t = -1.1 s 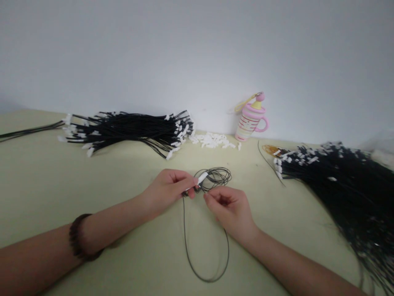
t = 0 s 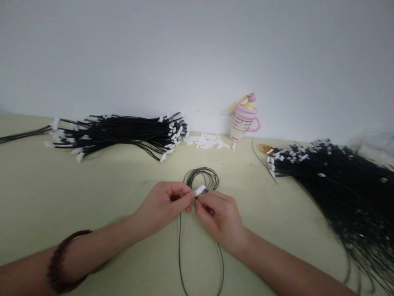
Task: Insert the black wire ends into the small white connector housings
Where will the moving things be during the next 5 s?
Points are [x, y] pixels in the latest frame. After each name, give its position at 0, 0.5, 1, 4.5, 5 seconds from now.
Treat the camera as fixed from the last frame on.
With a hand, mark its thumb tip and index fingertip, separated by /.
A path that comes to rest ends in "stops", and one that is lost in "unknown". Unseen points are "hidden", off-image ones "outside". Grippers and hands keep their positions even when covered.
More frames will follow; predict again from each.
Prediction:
black wire harness with white connector: [200, 186] [185, 170] [213, 239] hidden hidden
left hand: [194, 195]/[192, 207] [178, 161]/[176, 173] [192, 291]/[182, 295] unknown
right hand: [199, 204]/[195, 213] [194, 199]/[190, 199] [215, 181]/[208, 176] [385, 136]/[378, 132] unknown

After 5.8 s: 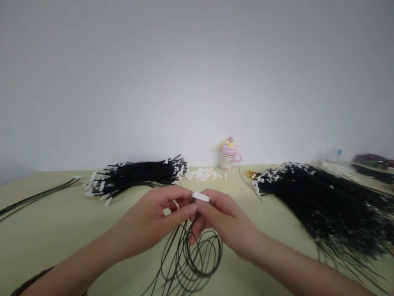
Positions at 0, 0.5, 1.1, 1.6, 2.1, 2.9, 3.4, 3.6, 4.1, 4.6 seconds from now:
black wire harness with white connector: [192, 244] [159, 222] [167, 226] [189, 235] [191, 223] [197, 239] [195, 222] [194, 226] [192, 229] [193, 240]
small white connector housing: hidden hidden hidden hidden hidden hidden hidden hidden [207, 181] [202, 208]
left hand: [196, 208]/[199, 210] [167, 171]/[170, 174] [183, 182]/[180, 192] [191, 200]/[196, 194] [181, 186]/[174, 184] [189, 206]/[187, 208] [184, 196]/[186, 201] [188, 200]/[190, 207] [187, 201]/[189, 206] [195, 214]/[195, 223]

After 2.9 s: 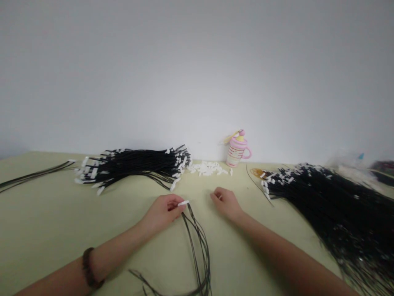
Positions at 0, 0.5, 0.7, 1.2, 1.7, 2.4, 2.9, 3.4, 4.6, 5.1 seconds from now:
black wire harness with white connector: [197, 245] [195, 225] [195, 230] [192, 233] [192, 248] [191, 247] [190, 249] [187, 249] [191, 246] [191, 248]
small white connector housing: hidden hidden hidden [212, 176] [204, 208] [201, 214] [199, 216] [200, 213] [200, 207] [202, 210]
left hand: [190, 205]/[187, 207] [185, 193]/[187, 199] [189, 199]/[191, 206] [188, 200]/[190, 205] [197, 216]/[196, 227] [196, 214]/[195, 224] [196, 215]/[194, 227] [195, 214]/[193, 225] [194, 211]/[195, 224] [195, 211]/[192, 226]
right hand: [213, 194]/[213, 199] [209, 175]/[210, 174] [209, 176]/[210, 175] [211, 173]/[212, 174] [208, 206]/[206, 207] [205, 215]/[204, 216] [203, 217]/[202, 218] [208, 206]/[207, 211] [193, 214]/[191, 225] [198, 226]/[194, 229]

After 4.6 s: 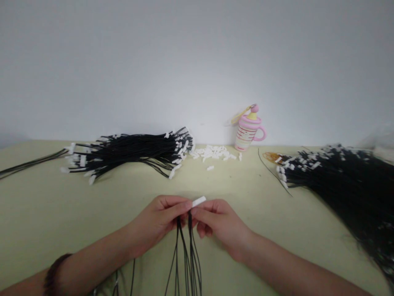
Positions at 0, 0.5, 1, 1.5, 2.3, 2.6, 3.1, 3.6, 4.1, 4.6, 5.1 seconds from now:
black wire harness with white connector: [187, 249] [186, 251] [189, 250] [189, 247] [190, 241] [190, 242] [190, 242] [189, 242] [190, 246] stops
small white connector housing: [200, 201] [202, 204] [196, 198] [195, 197] [190, 188] [190, 188] [190, 188] [190, 189] [196, 197] stops
left hand: [193, 204]/[193, 220] [193, 205]/[189, 224] [189, 201]/[191, 207] [188, 199]/[191, 206] [183, 194]/[186, 195] [184, 193]/[186, 194] [183, 194]/[186, 195] [184, 194]/[187, 196] [190, 200]/[184, 217] stops
right hand: [190, 211]/[187, 224] [196, 223]/[191, 228] [282, 146]/[275, 141] [223, 189]/[222, 200] [220, 210]/[224, 225] [219, 209]/[224, 225] [239, 171]/[237, 170] [256, 164]/[259, 167] [209, 202]/[210, 204] [203, 203]/[203, 207] [200, 213]/[205, 209]

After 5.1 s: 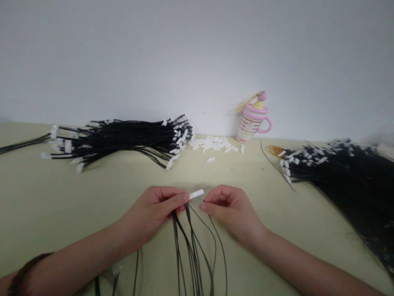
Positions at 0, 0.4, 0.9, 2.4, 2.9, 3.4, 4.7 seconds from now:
black wire harness with white connector: [190, 245] [190, 244] [190, 245] [187, 253] [188, 253] [148, 253] [182, 254]
small white connector housing: [198, 193] [196, 190] [197, 190] [201, 204] [201, 201] [182, 192] [195, 198]
left hand: [190, 195]/[182, 214] [189, 192]/[181, 212] [190, 191]/[182, 211] [194, 204]/[183, 223] [192, 203]/[185, 219] [173, 191]/[172, 205] [190, 198]/[181, 216]
right hand: [200, 208]/[205, 203] [212, 203]/[211, 190] [206, 199]/[207, 201] [211, 215]/[209, 222] [208, 209]/[206, 216] [208, 227]/[199, 226] [211, 225]/[201, 212]

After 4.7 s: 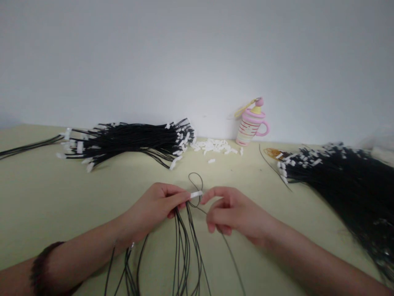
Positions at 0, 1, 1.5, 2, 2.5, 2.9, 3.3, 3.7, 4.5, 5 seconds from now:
black wire harness with white connector: [187, 243] [186, 235] [187, 236] [188, 235] [186, 244] [186, 244] [186, 242] [162, 231] [186, 250] [187, 245]
small white connector housing: [198, 194] [194, 187] [194, 186] [195, 186] [202, 205] [203, 204] [201, 198] [186, 178] [199, 196] [200, 195]
left hand: [193, 194]/[185, 211] [189, 186]/[184, 202] [189, 186]/[183, 202] [190, 187]/[183, 204] [195, 205]/[185, 220] [193, 208]/[189, 221] [194, 198]/[184, 214] [178, 180]/[176, 192] [194, 197]/[187, 214] [194, 197]/[188, 214]
right hand: [212, 217]/[203, 206] [218, 213]/[228, 224] [218, 212]/[229, 222] [218, 210]/[229, 222] [212, 212]/[212, 218] [211, 212]/[207, 216] [210, 208]/[207, 211] [207, 203]/[204, 204] [201, 219]/[204, 233] [194, 217]/[197, 229]

